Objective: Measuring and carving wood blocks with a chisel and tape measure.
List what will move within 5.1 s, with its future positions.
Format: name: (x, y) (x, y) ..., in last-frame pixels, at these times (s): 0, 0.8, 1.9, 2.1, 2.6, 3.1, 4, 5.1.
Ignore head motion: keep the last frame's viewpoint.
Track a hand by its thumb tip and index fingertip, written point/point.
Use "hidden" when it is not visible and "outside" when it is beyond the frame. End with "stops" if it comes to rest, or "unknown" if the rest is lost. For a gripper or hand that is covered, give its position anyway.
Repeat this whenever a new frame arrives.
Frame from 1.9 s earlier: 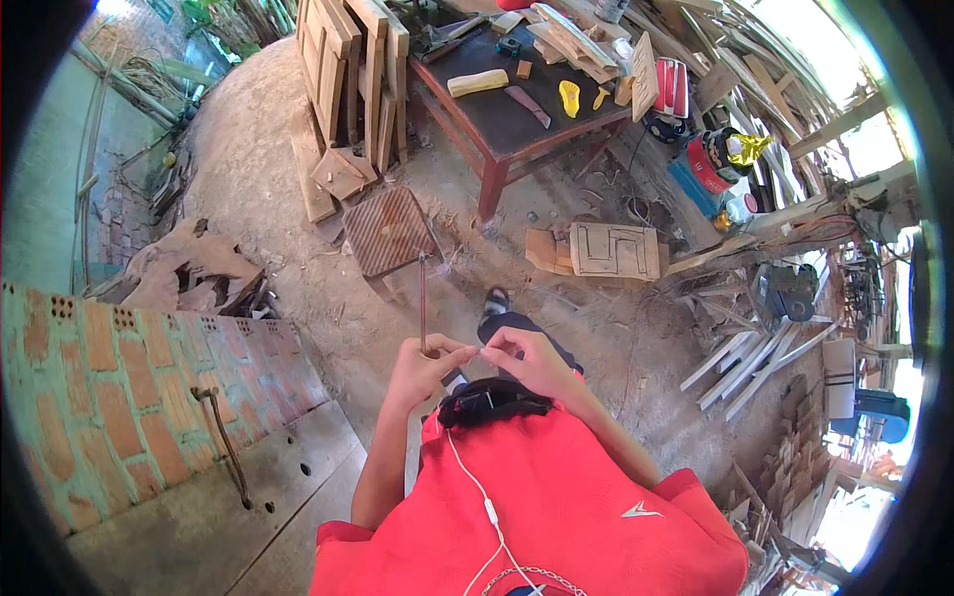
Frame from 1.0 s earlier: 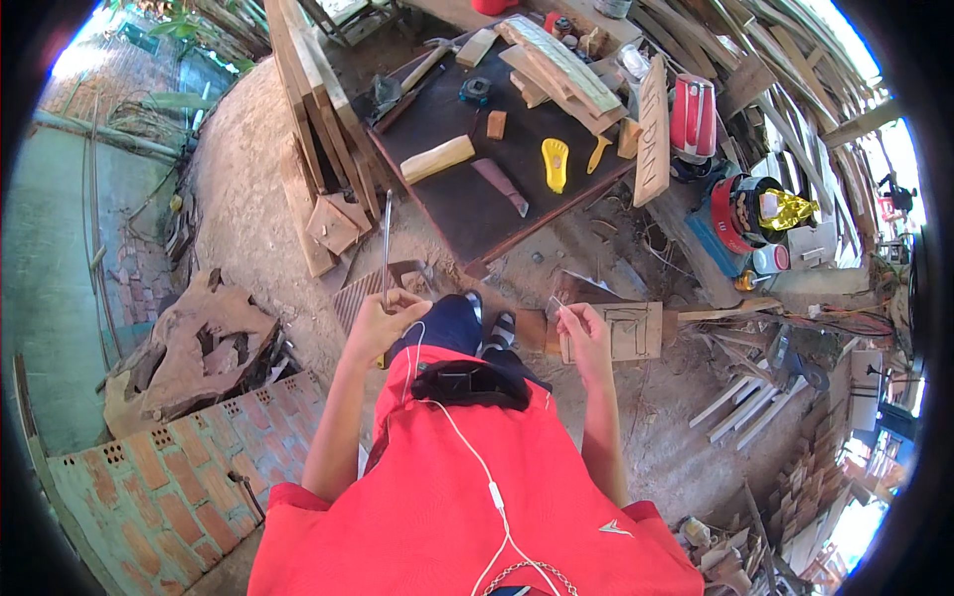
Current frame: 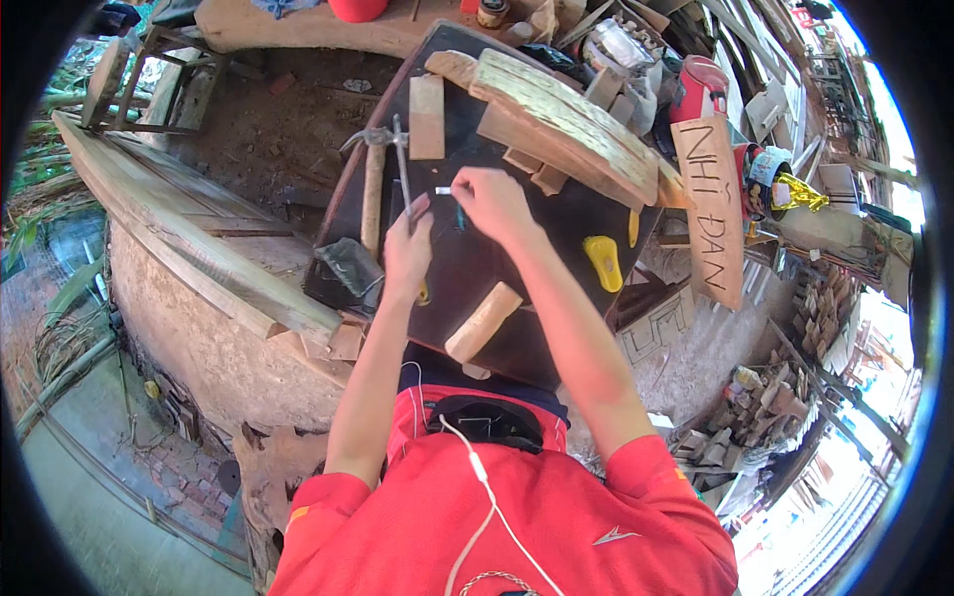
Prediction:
yellow-handled long screwdriver: (408, 212) (406, 223) (559, 242) (560, 244) (565, 292) (559, 233) (536, 198) (536, 198)
left hand: (425, 214)/(423, 196) (422, 227)/(443, 230) (534, 300)/(531, 288) (538, 304)/(535, 291) (523, 321)/(527, 293) (478, 329)/(474, 308) (476, 313)/(474, 291) (502, 322)/(506, 273)
right hand: (455, 188)/(460, 187) (470, 240)/(474, 229) (542, 263)/(560, 257) (544, 270)/(557, 263) (561, 329)/(567, 311) (563, 251)/(570, 238) (555, 245)/(564, 229) (563, 345)/(591, 321)

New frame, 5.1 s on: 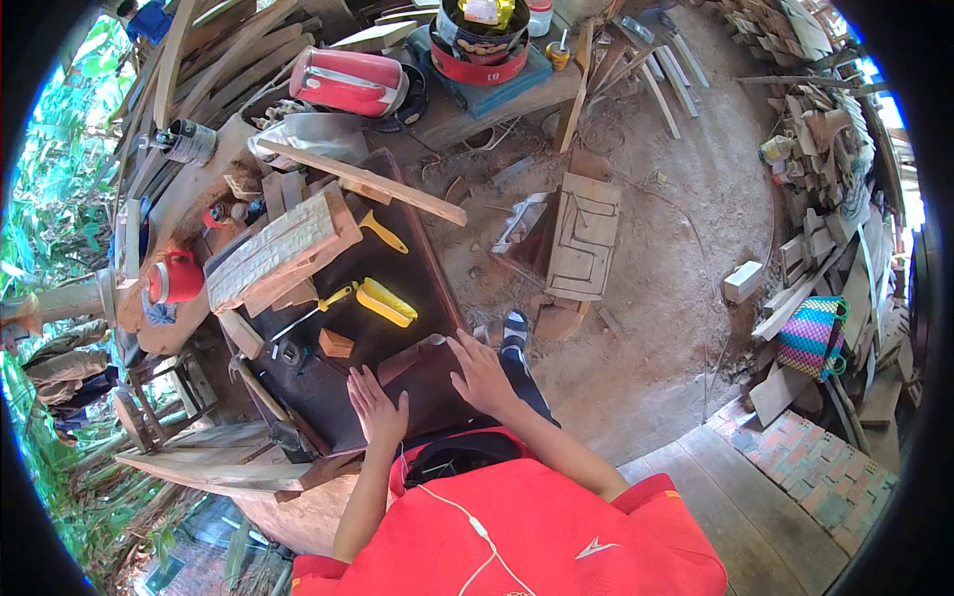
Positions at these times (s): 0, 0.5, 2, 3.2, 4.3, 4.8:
pale rounded wooden stick: hidden (360, 395) (380, 397) (373, 405) stops
left hand: (404, 393)/(362, 366) (399, 402)/(349, 380) (410, 417)/(359, 397) (340, 416)/(319, 408) (308, 312)/(290, 308) (309, 303)/(283, 304)
right hand: (454, 374)/(453, 336) (464, 379)/(461, 341) (455, 428)/(455, 360) (383, 384)/(384, 359) (320, 303)/(318, 289) (305, 290)/(278, 260)

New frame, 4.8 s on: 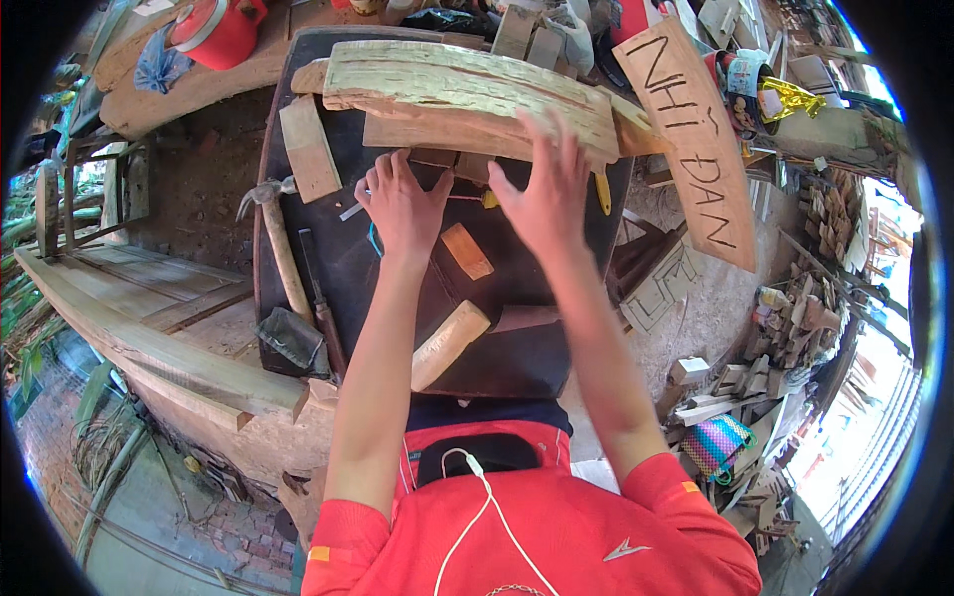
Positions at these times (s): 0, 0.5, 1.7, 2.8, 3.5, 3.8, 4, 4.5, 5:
long rough-edged wooden plank: (471, 89) (464, 62) (537, 105) (476, 95) (475, 97) (475, 98) (477, 98) (482, 103) (480, 109)
thick rectangular wood block: (432, 158) (439, 158) (441, 156) (435, 154) (431, 146) (429, 148) (418, 147) (417, 166) (411, 179)
left hand: (448, 175)/(408, 150) (465, 190)/(445, 157) (438, 171)/(379, 117) (444, 170)/(410, 143) (437, 160)/(396, 145) (444, 162)/(396, 147) (440, 160)/(393, 145) (429, 193)/(383, 181) (422, 200)/(372, 191)
right hand: (498, 167)/(522, 111) (515, 119)/(493, 26) (563, 213)/(598, 132) (513, 143)/(496, 77) (510, 148)/(491, 78) (508, 147)/(494, 76) (508, 147)/(493, 77) (509, 144)/(485, 86) (514, 147)/(491, 76)

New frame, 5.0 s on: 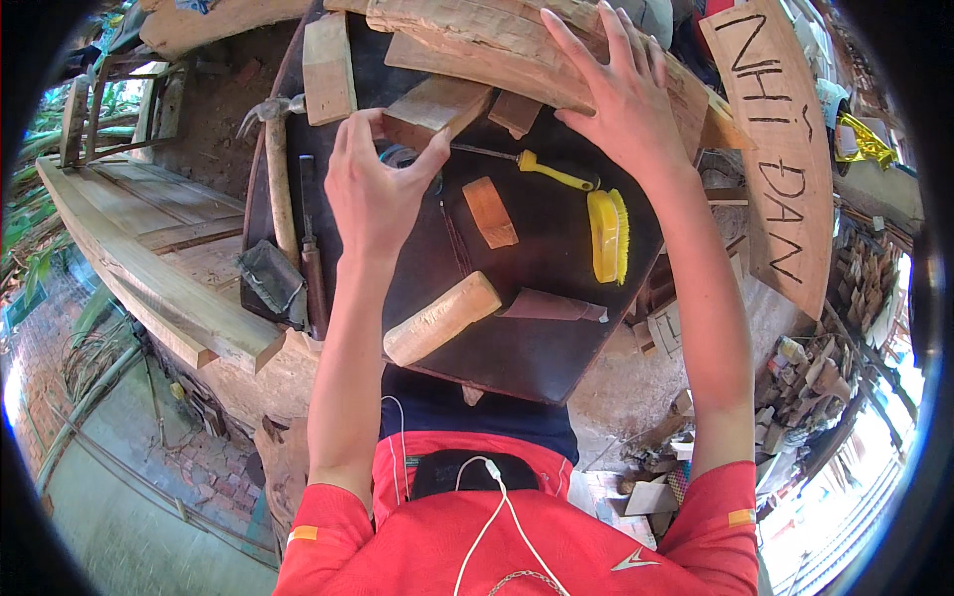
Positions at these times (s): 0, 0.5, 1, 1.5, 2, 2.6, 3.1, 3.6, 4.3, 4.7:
long rough-edged wooden plank: (534, 52) (541, 41) (548, 29) (535, 41) (587, 10) (588, 24) (588, 29) (571, 17) (671, 63) (638, 77)
thick rectangular wood block: (435, 112) (384, 233) (396, 246) (427, 264) (436, 274) (447, 259) (447, 251) (441, 253) (501, 24) outside
left hand: (444, 138)/(387, 119) (322, 270)/(374, 261) (335, 279)/(406, 288) (375, 300)/(416, 283) (389, 309)/(423, 286) (399, 297)/(433, 280) (417, 318)/(417, 271) (417, 339)/(397, 257) (480, 82)/(433, 31) (418, 29)/(359, 17)
right hand: (568, 102)/(552, 9) (573, 104)/(569, 17) (574, 85)/(560, 23) (602, 110)/(569, 49) (605, 71)/(599, 4) (619, 75)/(587, 5) (587, 54)/outside (565, 49)/outside outside (622, 149)/(715, 75)

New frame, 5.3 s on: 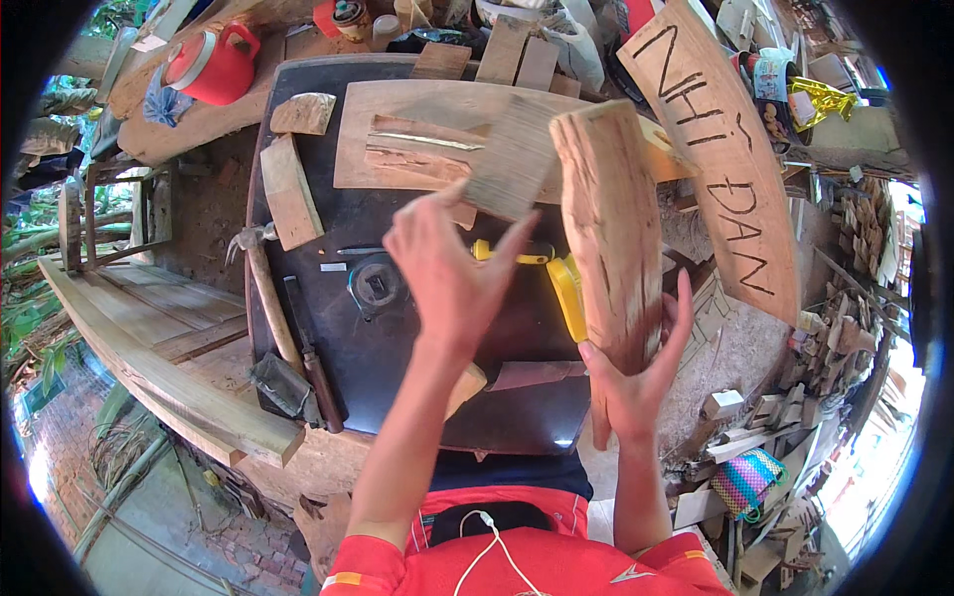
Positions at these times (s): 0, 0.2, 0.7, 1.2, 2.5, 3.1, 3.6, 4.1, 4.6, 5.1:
long rough-edged wooden plank: (611, 238) (632, 246) (578, 185) (490, 200) (470, 146) (455, 140) (479, 145) stops
thick rectangular wood block: (513, 155) (570, 151) (578, 147) (585, 144) stops
thin brown wooden tile: (441, 61) (441, 61) (441, 61) (441, 74) (303, 96) (294, 186) (410, 285) (495, 333) (494, 336) (508, 354)
left hand: (524, 221)/(457, 185) (577, 215)/(523, 176) (481, 177)/(447, 123) (466, 59)/(416, 57) (245, 75)/(320, 43) (236, 181)/(292, 143) (339, 273)/(371, 264) (505, 374)/(490, 355) (515, 375)/(497, 354) (522, 392)/(506, 370)
right hand: (587, 346)/(680, 277) (601, 361)/(690, 296) (570, 286)/(656, 218) (530, 258)/(524, 158) (497, 202)/(458, 112) (501, 216)/(493, 95) (458, 337)/(477, 247) (483, 307)/(505, 251) (517, 295)/(501, 283) (522, 322)/(512, 303)

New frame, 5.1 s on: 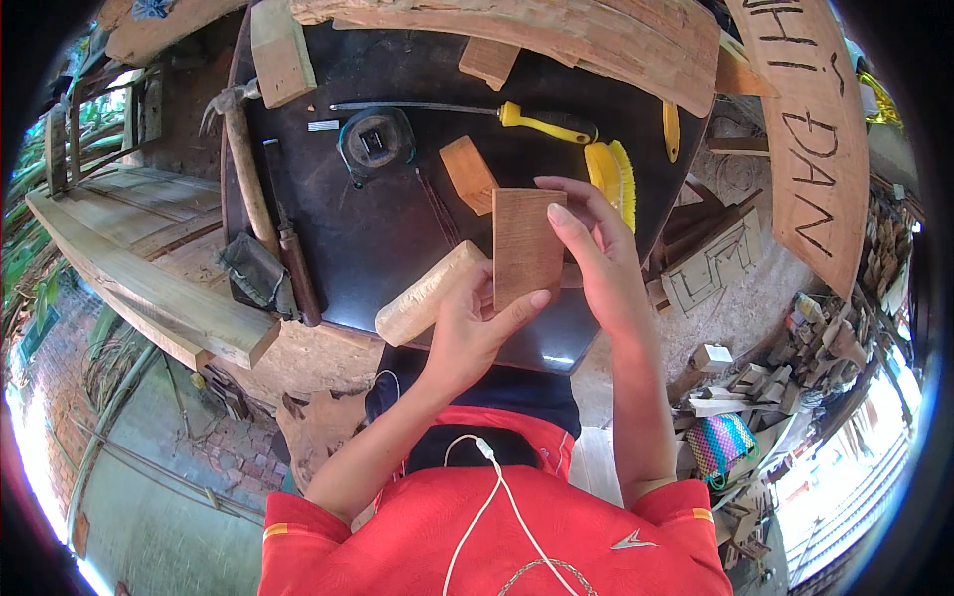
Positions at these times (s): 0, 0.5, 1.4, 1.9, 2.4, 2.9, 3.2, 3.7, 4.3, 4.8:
long rough-edged wooden plank: (522, 21) (522, 21) outside (696, 34) (628, 217) (582, 202) (539, 46) outside (518, 5) (518, 5)
thin brown wooden tile: (528, 247) (532, 243) (442, 205) (380, 175) (382, 157) (398, 151) (400, 166) (387, 176) (405, 183) (490, 281)
left hand: (542, 295)/(523, 266) (536, 299)/(527, 267) (450, 265)/(446, 235) (383, 230)/(385, 206) (386, 207)/(385, 186) (403, 199)/(401, 186) (405, 216)/(405, 198) (388, 222)/(392, 203) (402, 234)/(405, 210) (479, 336)/(471, 300)
right hand: (557, 206)/(544, 184) (571, 207)/(561, 180) (550, 41)/outside (652, 93)/(769, 20) (571, 325)/(673, 264) (570, 319)/(672, 257) (597, 167)/(666, 45) (554, 57)/outside (558, 105)/(590, 12) (496, 316)/(505, 291)

